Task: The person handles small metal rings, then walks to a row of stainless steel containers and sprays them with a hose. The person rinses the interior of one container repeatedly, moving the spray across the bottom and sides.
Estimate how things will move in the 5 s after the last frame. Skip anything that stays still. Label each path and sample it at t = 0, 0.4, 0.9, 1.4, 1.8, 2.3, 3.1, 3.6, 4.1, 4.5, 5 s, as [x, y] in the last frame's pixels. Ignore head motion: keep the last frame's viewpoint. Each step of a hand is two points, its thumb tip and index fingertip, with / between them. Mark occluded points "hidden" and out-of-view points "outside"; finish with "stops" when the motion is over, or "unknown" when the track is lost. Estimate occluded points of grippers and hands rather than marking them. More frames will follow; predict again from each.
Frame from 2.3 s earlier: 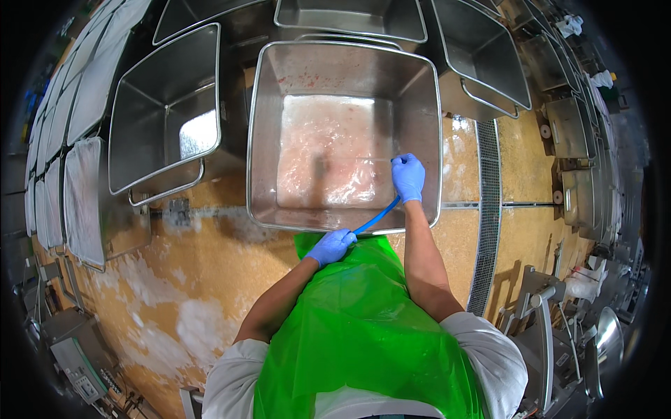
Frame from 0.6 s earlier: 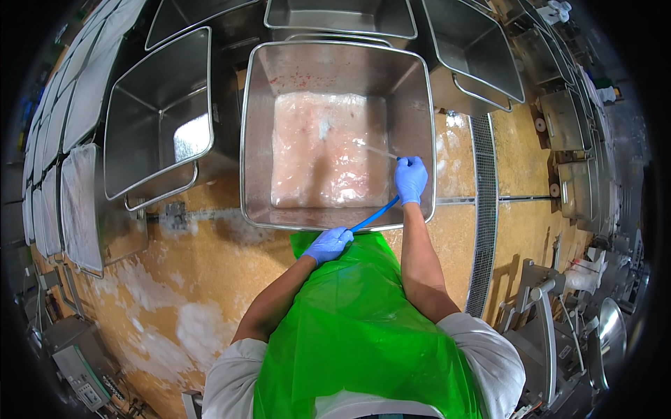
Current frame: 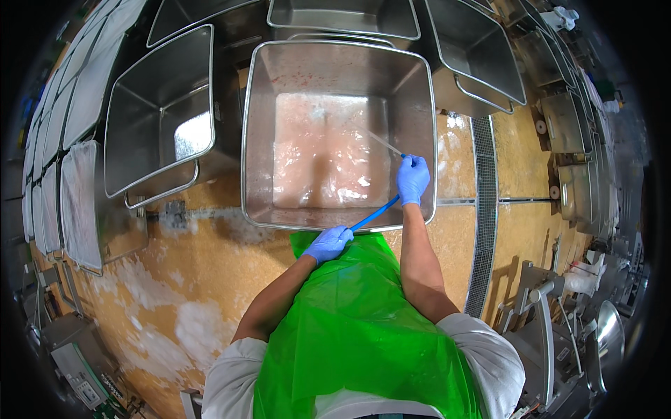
blue water hose: [379, 214] [379, 213] [378, 212] [377, 212] [378, 213] [378, 216] [380, 218] [391, 218] [397, 204] [381, 182] [379, 187]
left hand: [350, 233]/[348, 239] [351, 233]/[349, 238] [351, 234]/[349, 239] [351, 234]/[349, 239] [351, 236]/[349, 240] [351, 237]/[348, 243] [353, 236]/[350, 243] [364, 234]/[359, 241] [366, 230]/[366, 236] [355, 225]/[357, 231] [353, 228]/[353, 233]
right hand: [410, 157]/[410, 157] [409, 156]/[410, 156] [401, 153]/[401, 154] [399, 151]/[400, 153] [397, 154]/[398, 156] [394, 158]/[396, 161] [402, 163]/[405, 166] [427, 168]/[430, 170] [424, 138]/[423, 135] [387, 110]/[382, 109] [380, 108]/[383, 108]

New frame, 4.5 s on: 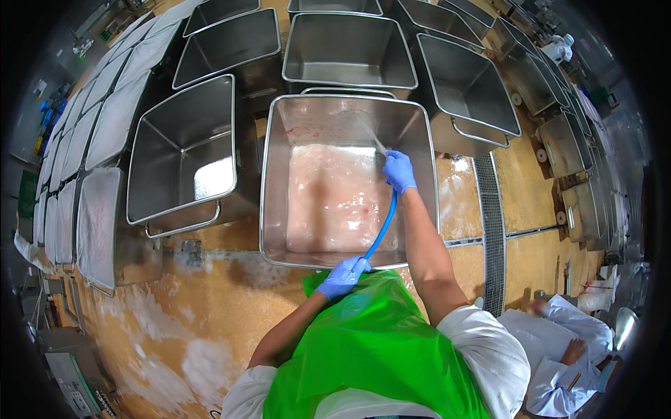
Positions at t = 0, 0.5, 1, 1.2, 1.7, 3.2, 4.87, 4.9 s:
blue water hose: [387, 223] [385, 228] [386, 232] [391, 232] [383, 235] [395, 236] [391, 243] [391, 242]
left hand: [364, 262]/[366, 270] [363, 266]/[363, 271] [361, 271]/[361, 274] [361, 273]/[362, 273] [357, 274]/[360, 271] [369, 273]/[367, 281] [368, 280]/[367, 288] [368, 280]/[367, 287]
right hand: [390, 157]/[386, 157] [384, 156]/[387, 156] [391, 158]/[394, 163] [396, 162]/[400, 164] [375, 163]/[379, 166] [386, 165]/[383, 170] [375, 167]/[372, 171] [375, 167]/[372, 171]

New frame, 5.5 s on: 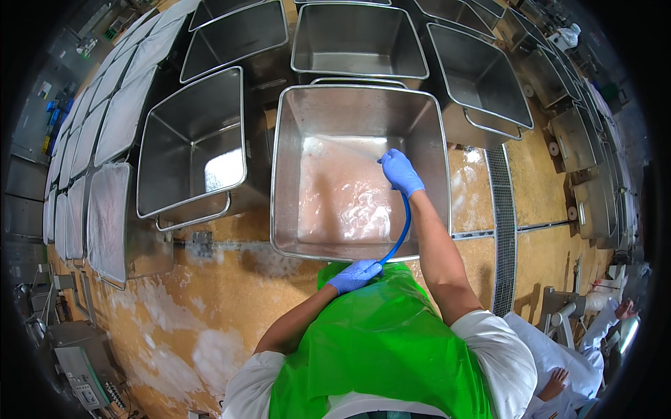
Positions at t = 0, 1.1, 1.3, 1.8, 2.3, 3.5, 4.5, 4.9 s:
blue water hose: [406, 229] [405, 233] [407, 232] [389, 266] [384, 262] [388, 266] [384, 264] [381, 266]
left hand: [380, 267]/[378, 275] [385, 265]/[384, 274] [390, 264]/[389, 276] [333, 234]/[343, 234] [292, 231]/[294, 232] [375, 280]/[371, 287] [373, 292]/[368, 292] [369, 294]/[364, 292]
right hand: [387, 155]/[384, 160] [362, 161]/[361, 164] [361, 164]/[360, 166] [349, 242]/[349, 233] [346, 244]/[347, 239] [346, 225]/[348, 222] [357, 201]/[356, 204] [359, 199]/[357, 199]

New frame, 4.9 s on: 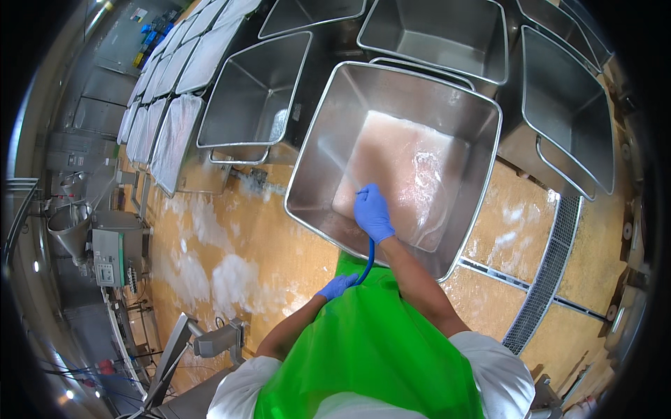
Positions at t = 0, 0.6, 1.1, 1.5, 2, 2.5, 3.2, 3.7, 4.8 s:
blue water hose: [370, 263] [370, 256] [382, 253] [395, 246] [389, 250] [387, 251] [381, 264] stops
left hand: [356, 283]/[354, 278] [354, 281]/[355, 273] [361, 272]/[362, 272] [366, 268]/[367, 266] [365, 270]/[358, 282] [366, 279]/[363, 274] [362, 287]/[358, 284] [359, 277]/[348, 293] [362, 280]/[351, 293]
right hand: [364, 190]/[366, 190] [374, 181]/[373, 183] [393, 181]/[391, 182] [400, 189]/[397, 181] [399, 183]/[395, 187] [404, 182]/[401, 187] [373, 204]/[376, 207] [375, 192]/[376, 202] [373, 213]/[376, 220]

